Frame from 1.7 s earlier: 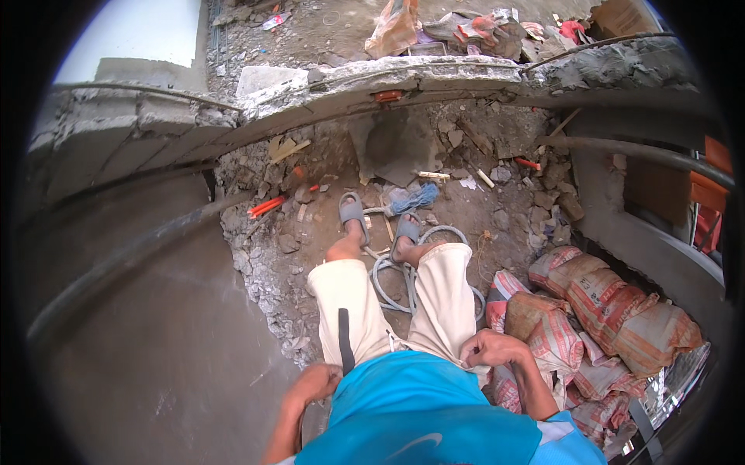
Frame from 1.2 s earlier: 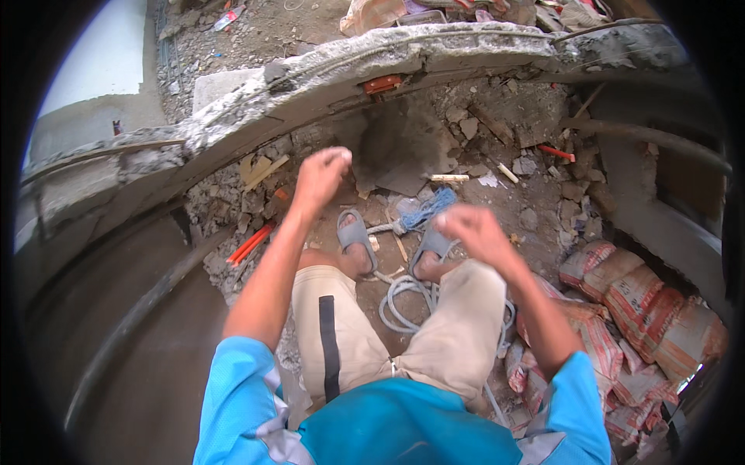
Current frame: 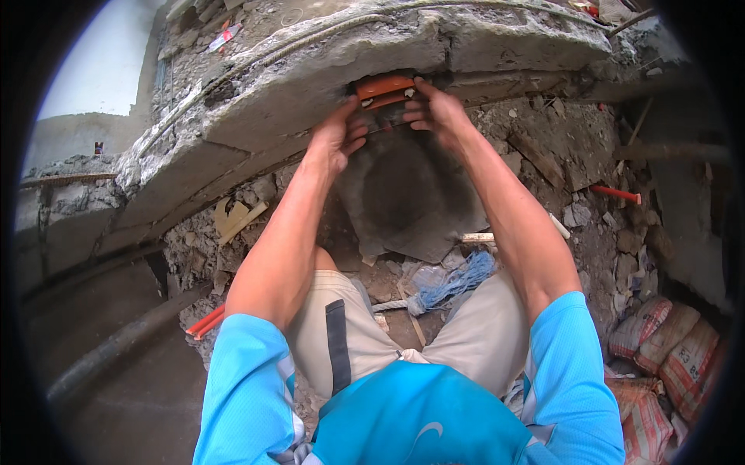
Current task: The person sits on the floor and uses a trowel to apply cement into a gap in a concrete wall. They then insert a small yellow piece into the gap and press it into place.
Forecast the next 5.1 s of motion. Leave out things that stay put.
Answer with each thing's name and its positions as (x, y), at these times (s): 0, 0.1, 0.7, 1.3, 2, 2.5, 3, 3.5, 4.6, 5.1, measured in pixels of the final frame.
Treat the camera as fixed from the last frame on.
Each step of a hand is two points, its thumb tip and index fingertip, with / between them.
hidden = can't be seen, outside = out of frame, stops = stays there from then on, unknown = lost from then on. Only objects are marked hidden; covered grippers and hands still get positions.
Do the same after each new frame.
left hand: (351, 97)/(354, 111) (353, 94)/(357, 108) (359, 80)/(363, 98) (357, 83)/(368, 93) (356, 81)/(366, 92) (354, 82)/(363, 100) (355, 81)/(366, 96) (356, 83)/(369, 96) (360, 84)/(371, 92) (362, 86)/(373, 94)
right hand: (414, 78)/(409, 94) (413, 77)/(408, 94) (409, 73)/(404, 84) (410, 75)/(404, 81) (410, 75)/(404, 84) (411, 75)/(405, 88) (405, 75)/(406, 90) (405, 76)/(426, 92) (397, 73)/(417, 86) (397, 74)/(420, 89)

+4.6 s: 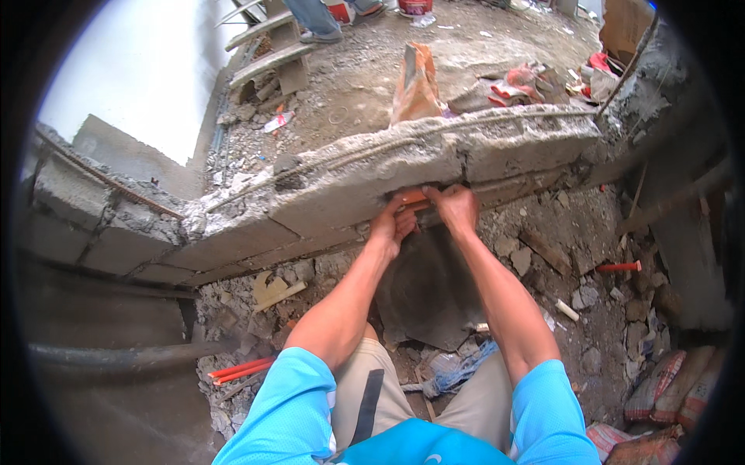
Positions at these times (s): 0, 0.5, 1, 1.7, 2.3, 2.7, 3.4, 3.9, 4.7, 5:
right hand: (425, 187)/(441, 198) (426, 188)/(443, 201) (438, 191)/(438, 204) (438, 185)/(431, 196) (454, 199)/(454, 207) (468, 204)/(465, 205) (438, 187)/(458, 190) (437, 185)/(455, 190) (434, 185)/(455, 190) (443, 190)/(462, 194)

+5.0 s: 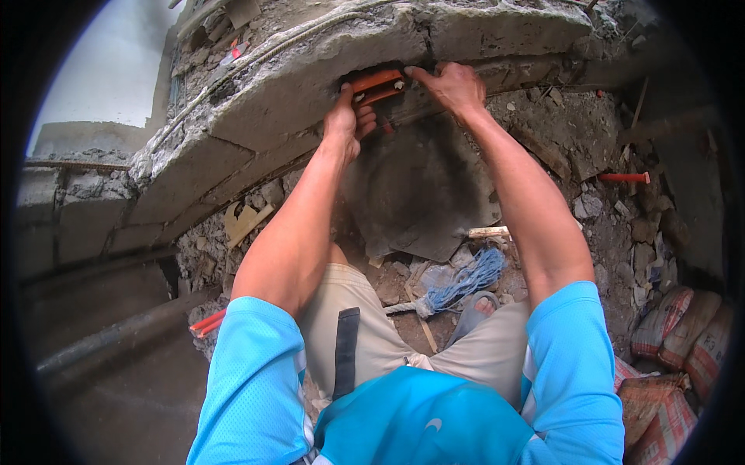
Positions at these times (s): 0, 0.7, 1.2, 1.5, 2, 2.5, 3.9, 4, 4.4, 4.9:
large metal trowel with cream handle: (443, 238) (443, 238) (443, 238) (443, 238) (442, 238) (438, 224) (464, 209) (460, 207) (446, 169) (440, 153)
left hand: (347, 84)/(360, 99) (355, 84)/(366, 93) (355, 84)/(364, 92) (347, 84)/(358, 98) (376, 139)/(362, 143) (370, 148)/(359, 149) (372, 154)/(350, 163) (371, 156)/(350, 166) (428, 222)/(388, 219) (447, 191)/(448, 211)
right hand: (409, 74)/(434, 80) (408, 95)/(375, 72) (402, 102)/(381, 74) (440, 100)/(446, 97) (484, 240)/(492, 229) (489, 232)/(491, 215) (492, 225)/(500, 218) (481, 231)/(488, 227) (444, 216)/(447, 214) (427, 219)/(439, 202)

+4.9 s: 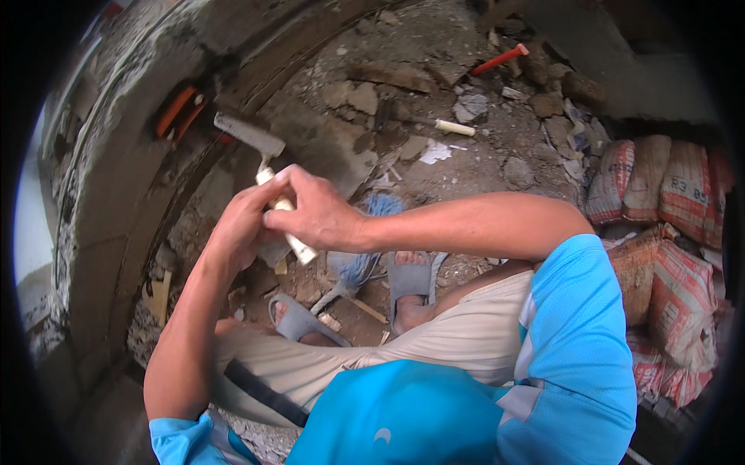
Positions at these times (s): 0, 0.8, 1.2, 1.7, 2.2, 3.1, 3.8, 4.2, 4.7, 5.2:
large metal trowel with cream handle: (257, 139) (241, 174) (242, 204) (238, 194) (304, 180) (289, 213) (276, 217) (289, 219) (280, 228) (240, 206)
small flat grey strip: (513, 94) (513, 94) (522, 99) (534, 105) (494, 154) (315, 205) (307, 203) (312, 198) (298, 172) (341, 176)
left hand: (280, 173)/(297, 190) (239, 220)/(255, 221) (245, 261)/(255, 261) (245, 244)/(253, 246) (308, 238)/(305, 246) (293, 263)/(303, 277) (283, 266)/(291, 282) (290, 268)/(302, 282) (286, 279)/(288, 299) (257, 260)/(256, 266)
right hand: (270, 214)/(281, 188) (389, 127)/(395, 123) (502, 95)/(499, 91) (539, 106)/(539, 106) (500, 169)/(493, 159) (348, 206)/(341, 199) (330, 217)/(314, 198) (326, 208)/(319, 190) (308, 182)/(304, 171) (361, 166)/(355, 164)

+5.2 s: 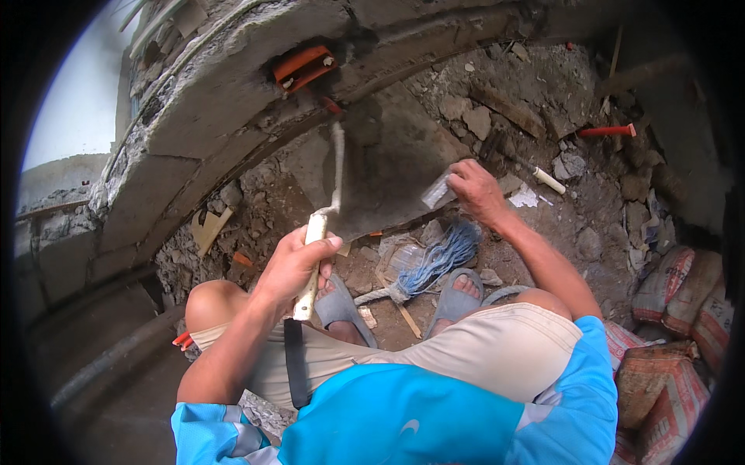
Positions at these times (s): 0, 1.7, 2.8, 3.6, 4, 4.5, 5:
large metal trowel with cream handle: (338, 180) (328, 209) (301, 199) (295, 213) (316, 181) (329, 168) (349, 141)
small flat grey strip: (440, 189) (369, 186) (397, 168) (401, 148) (449, 142) (472, 136) (448, 134)
left hand: (338, 238)/(333, 244) (311, 263)/(297, 254) (281, 251)/(267, 245) (278, 265)/(262, 263) (292, 241)/(274, 239) (304, 221)/(285, 219) (339, 196)/(338, 211)
right hand: (458, 185)/(454, 182) (382, 187)/(382, 178) (415, 167)/(409, 158) (412, 145)/(408, 147) (462, 146)/(462, 142) (492, 140)/(487, 136) (469, 137)/(464, 133)

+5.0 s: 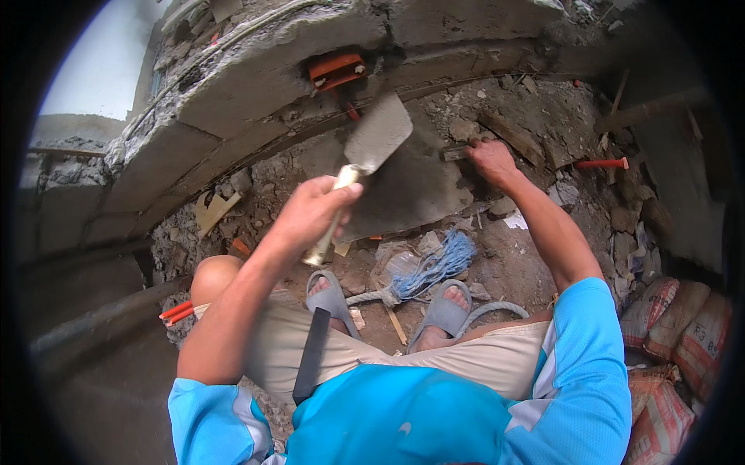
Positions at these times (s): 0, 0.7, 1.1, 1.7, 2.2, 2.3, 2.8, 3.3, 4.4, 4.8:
large metal trowel with cream handle: (374, 141) (379, 163) (450, 164) (438, 193) (430, 182) (429, 181) (407, 130) (386, 73) (384, 50) (389, 39)
left hand: (357, 188)/(353, 202) (399, 216)/(394, 212) (400, 322)/(399, 316) (418, 325)/(418, 320) (418, 321)/(418, 317) (420, 321)/(420, 317) (426, 324)/(443, 309) (438, 322)/(448, 307) (433, 332)/(435, 324) (431, 330)/(437, 321)
right hand: (475, 157)/(471, 153) (378, 216)/(373, 221) (486, 179)/(491, 171) (468, 206)/(470, 193) (461, 201)/(469, 193) (462, 200)/(470, 191) (456, 152)/(454, 133) (434, 91)/(447, 78) (425, 50)/(447, 46) (430, 53)/(450, 53)

